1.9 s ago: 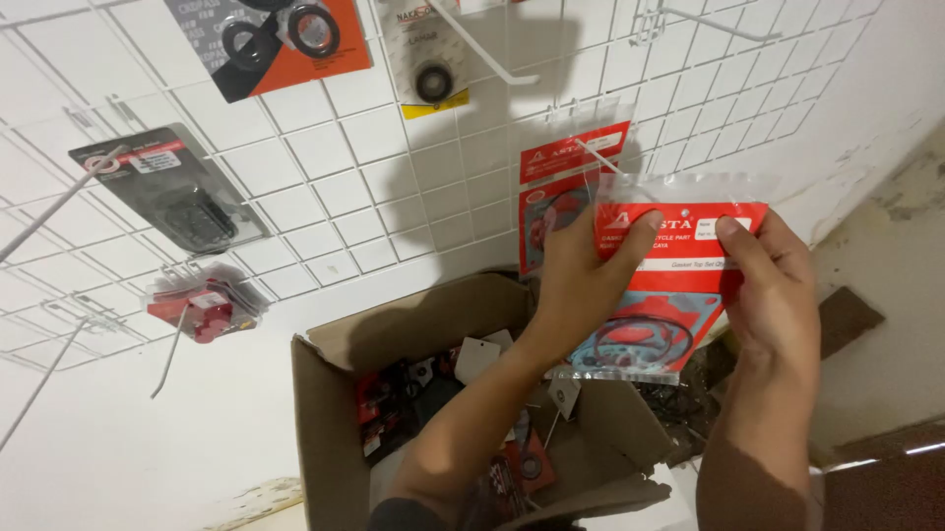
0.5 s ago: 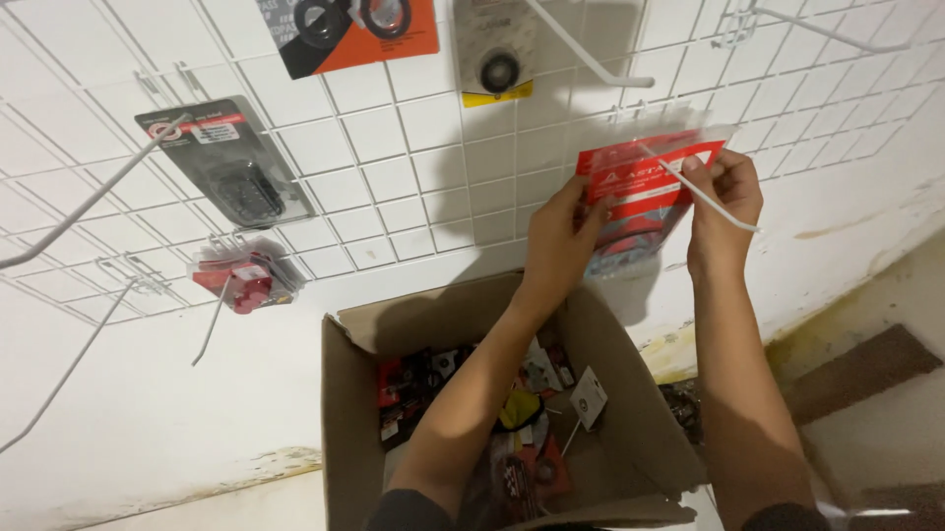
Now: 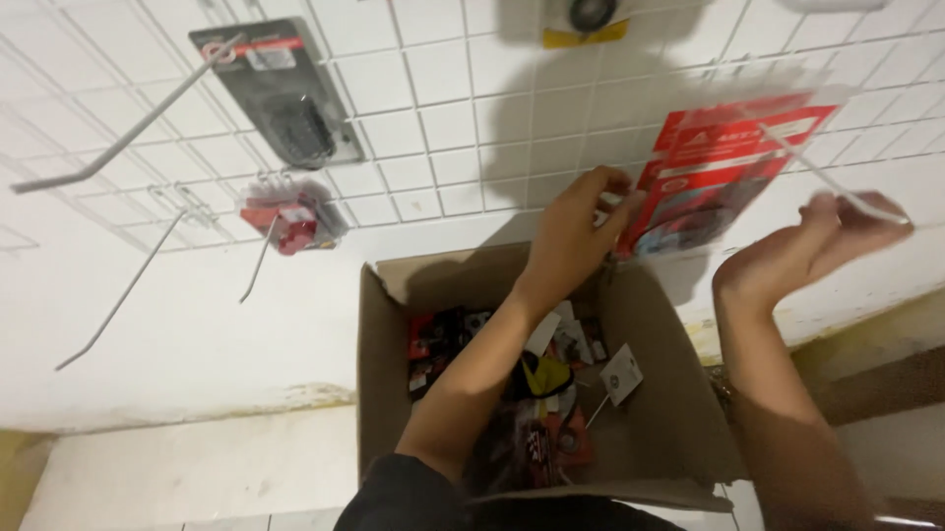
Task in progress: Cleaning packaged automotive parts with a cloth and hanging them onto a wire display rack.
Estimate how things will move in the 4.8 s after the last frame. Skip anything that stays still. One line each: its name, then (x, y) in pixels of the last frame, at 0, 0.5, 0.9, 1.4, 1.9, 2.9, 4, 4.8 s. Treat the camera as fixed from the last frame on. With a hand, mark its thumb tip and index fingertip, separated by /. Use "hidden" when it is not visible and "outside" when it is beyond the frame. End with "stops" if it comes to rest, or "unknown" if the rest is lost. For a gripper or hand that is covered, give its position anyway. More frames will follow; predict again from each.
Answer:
dark grey and yellow cloth: (539, 376) (495, 366) (493, 355) (511, 323) (459, 235) (454, 235) (466, 220) (438, 210)
black and red blister pack: (428, 333) hidden hidden hidden (492, 278) (481, 275) (499, 277) (491, 274)
left hand: (639, 200)/(630, 185) (475, 288)/(472, 280) (449, 324)/(457, 307) (457, 309)/(457, 309) (475, 205)/(496, 189) (435, 180)/(467, 185) (466, 190)/(487, 190) (465, 194)/(516, 198)
right hand: (825, 178)/(862, 199) (493, 367)/(483, 326) (513, 360)/(499, 331) (521, 312)/(508, 282) (510, 249)/(513, 211) (506, 258)/(501, 241) (499, 239)/(515, 187) (489, 231)/(492, 185)

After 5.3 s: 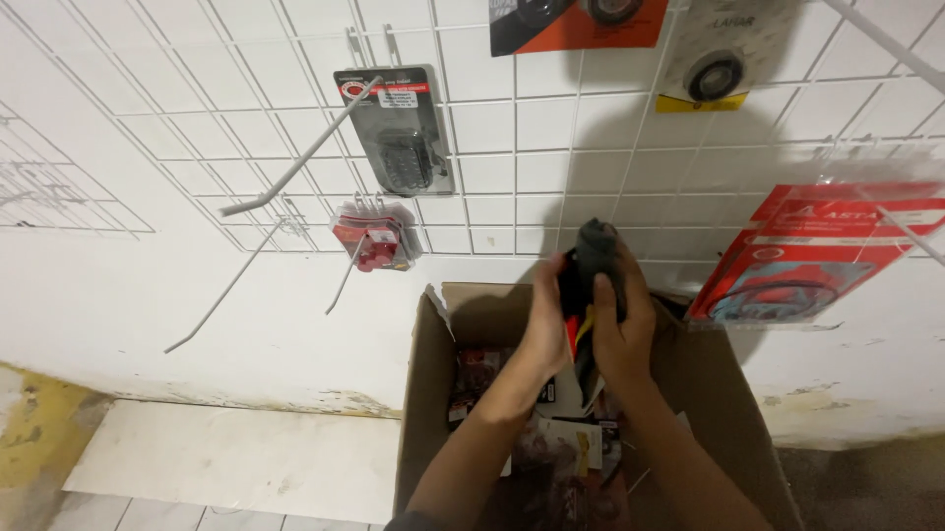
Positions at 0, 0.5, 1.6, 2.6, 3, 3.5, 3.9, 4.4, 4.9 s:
dark grey and yellow cloth: (596, 268) (568, 287) (564, 297) (602, 298) (607, 297) (607, 289) (610, 279) (593, 280) (590, 279)
black and red blister pack: (571, 307) (579, 268) (552, 260) (537, 262) (538, 266) (563, 279) (571, 282) (554, 280) (560, 290)
left hand: (545, 242)/(579, 241) (539, 223)/(585, 241) (513, 231)/(574, 250) (504, 221)/(551, 223) (507, 222)/(553, 227) (529, 235)/(579, 244) (535, 237)/(594, 250) (523, 232)/(574, 253) (533, 242)/(587, 257)
right hand: (594, 283)/(604, 244) (552, 312)/(570, 282) (544, 342)/(551, 314) (593, 333)/(595, 316) (608, 317)/(605, 297) (619, 298)/(613, 277) (615, 292)/(605, 261) (571, 308)/(571, 287) (557, 309)/(571, 271)

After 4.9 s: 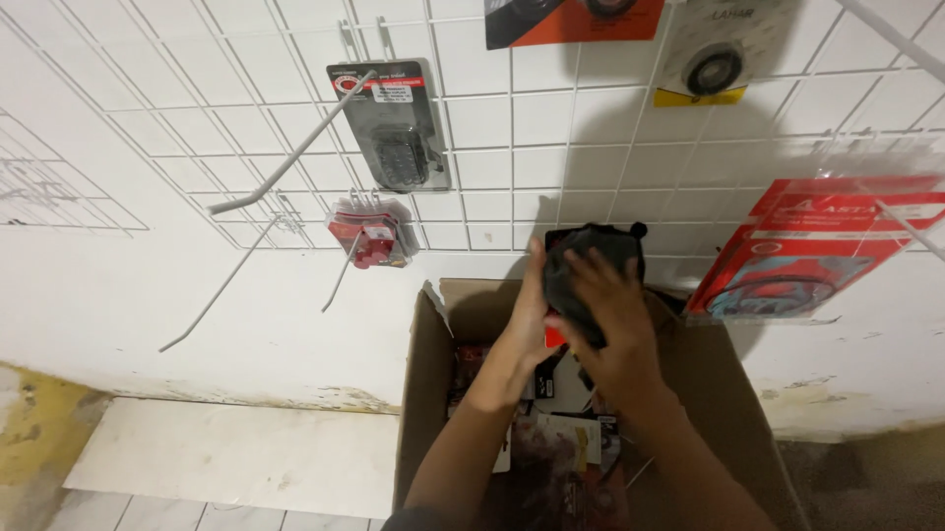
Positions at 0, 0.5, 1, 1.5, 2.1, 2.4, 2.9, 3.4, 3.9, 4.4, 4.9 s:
dark grey and yellow cloth: (591, 277) (627, 273) (609, 276) (603, 288) (608, 273) (603, 267) (593, 308) (566, 330) (585, 274) (587, 281) (612, 260)
black and red blister pack: (561, 289) (581, 294) (571, 301) (561, 284) (571, 299) (563, 300) (530, 262) (533, 264) (551, 285) (553, 288) (584, 300)
left hand: (533, 241)/(588, 256) (552, 246)/(596, 282) (552, 251)/(598, 261) (523, 210)/(591, 246) (551, 248)/(596, 275) (543, 235)/(590, 254) (466, 224)/(536, 212) (471, 228)/(542, 213) (532, 229)/(580, 231) (531, 232)/(578, 241) (559, 239)/(604, 255)
right hand: (557, 307)/(571, 270) (606, 283)/(615, 250) (579, 304)/(583, 273) (581, 309)/(579, 288) (574, 305)/(577, 285) (565, 298)/(566, 281) (565, 339)/(566, 320) (556, 343)/(564, 330) (570, 321)/(598, 263) (582, 319)/(586, 280) (606, 286)/(615, 248)

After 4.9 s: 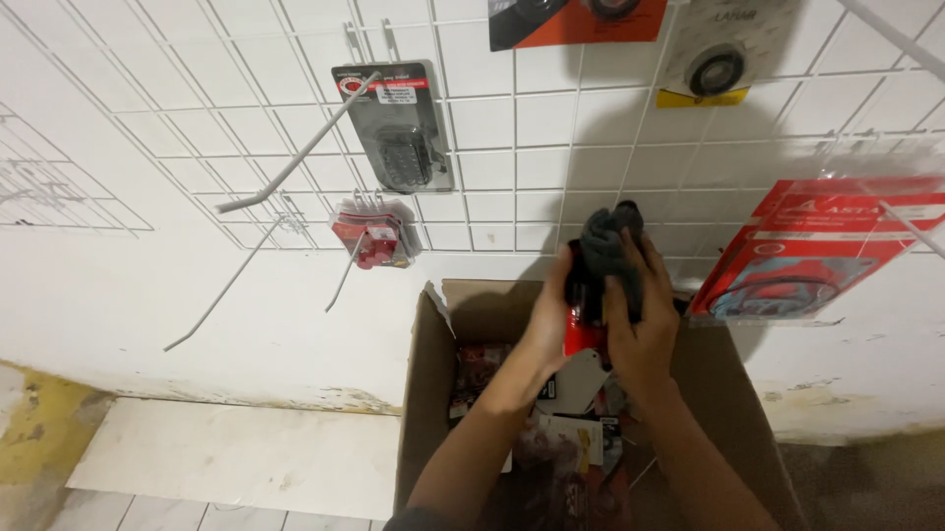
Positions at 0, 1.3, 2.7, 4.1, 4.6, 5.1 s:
dark grey and yellow cloth: (611, 258) (585, 266) (583, 283) (566, 325) (571, 302) (559, 307)
black and red blister pack: (583, 298) (552, 287) (544, 275) (532, 259) (548, 263) (541, 248)
left hand: (559, 237)/(603, 253) (529, 225)/(588, 239) (504, 206)/(559, 212) (466, 246)/(524, 220) (528, 249)/(541, 214) (487, 234)/(537, 233)
right hand: (605, 284)/(614, 246) (577, 305)/(579, 268) (579, 307)/(584, 280) (565, 357)/(576, 328) (581, 324)/(581, 292) (567, 328)/(567, 300)

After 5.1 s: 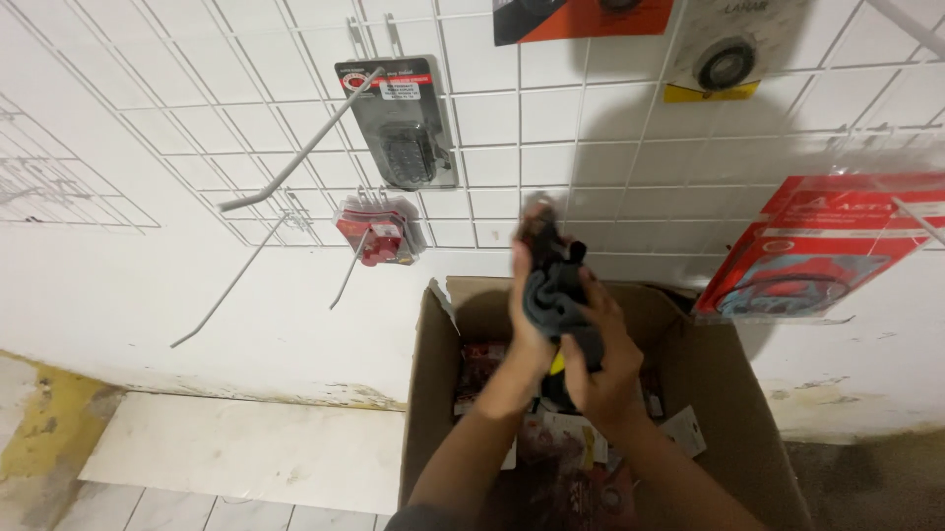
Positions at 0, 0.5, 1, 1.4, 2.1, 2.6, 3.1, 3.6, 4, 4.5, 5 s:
dark grey and yellow cloth: (561, 307) (639, 307) (612, 276) (612, 270) (632, 262) (612, 276) (608, 272) (599, 273) (577, 288) (566, 335) (587, 315)
black and red blister pack: (543, 248) (539, 261) (578, 294) (584, 307) (587, 299) (577, 310) (571, 295) (568, 305) (560, 281) (537, 259) (544, 268)
left hand: (489, 233)/(539, 232) (491, 205)/(550, 208) (554, 231)/(568, 240) (566, 249)/(587, 248) (563, 236)/(580, 240) (564, 240)/(578, 243) (540, 232)/(554, 249) (553, 241)/(576, 253) (546, 211)/(568, 220) (510, 224)/(537, 208) (505, 223)/(546, 223)
right hand: (570, 328)/(569, 300) (651, 305)/(651, 277) (603, 299)/(606, 269) (604, 298)/(609, 268) (611, 296)/(624, 265) (599, 300)/(605, 267) (593, 301)/(594, 270) (579, 318)/(583, 280) (566, 345)/(562, 307) (554, 397)/(559, 356) (577, 374)/(581, 337)

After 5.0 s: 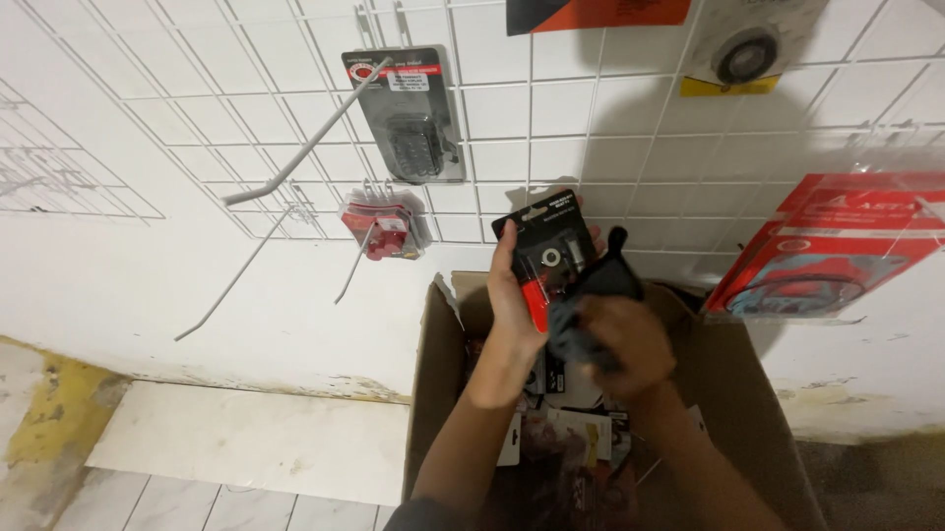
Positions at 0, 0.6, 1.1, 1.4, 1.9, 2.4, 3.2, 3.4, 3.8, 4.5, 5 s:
dark grey and yellow cloth: (591, 307) (608, 288) (619, 277) (588, 279) (596, 281) (582, 297) (592, 294) (585, 294) (588, 298) (597, 272) (652, 250)
black and red blister pack: (548, 258) (582, 280) (588, 310) (557, 270) (563, 262) (565, 253) (574, 243) (563, 253) (558, 258) (562, 253) (598, 286)
left hand: (510, 212)/(551, 213) (562, 230)/(604, 231) (600, 276)/(596, 246) (533, 197)/(571, 205) (525, 221)/(581, 233) (526, 205)/(594, 221) (542, 211)/(592, 212) (535, 211)/(586, 210) (520, 211)/(567, 214) (533, 197)/(568, 204) (576, 207)/(617, 216)
right hand: (580, 365)/(585, 328) (623, 294)/(632, 269) (625, 288)/(635, 267) (595, 313)/(596, 286) (585, 308)/(596, 269) (572, 340)/(573, 311) (570, 350)/(572, 316) (577, 334)/(579, 304) (587, 335)/(590, 302) (601, 302)/(607, 268) (642, 289)/(614, 253)

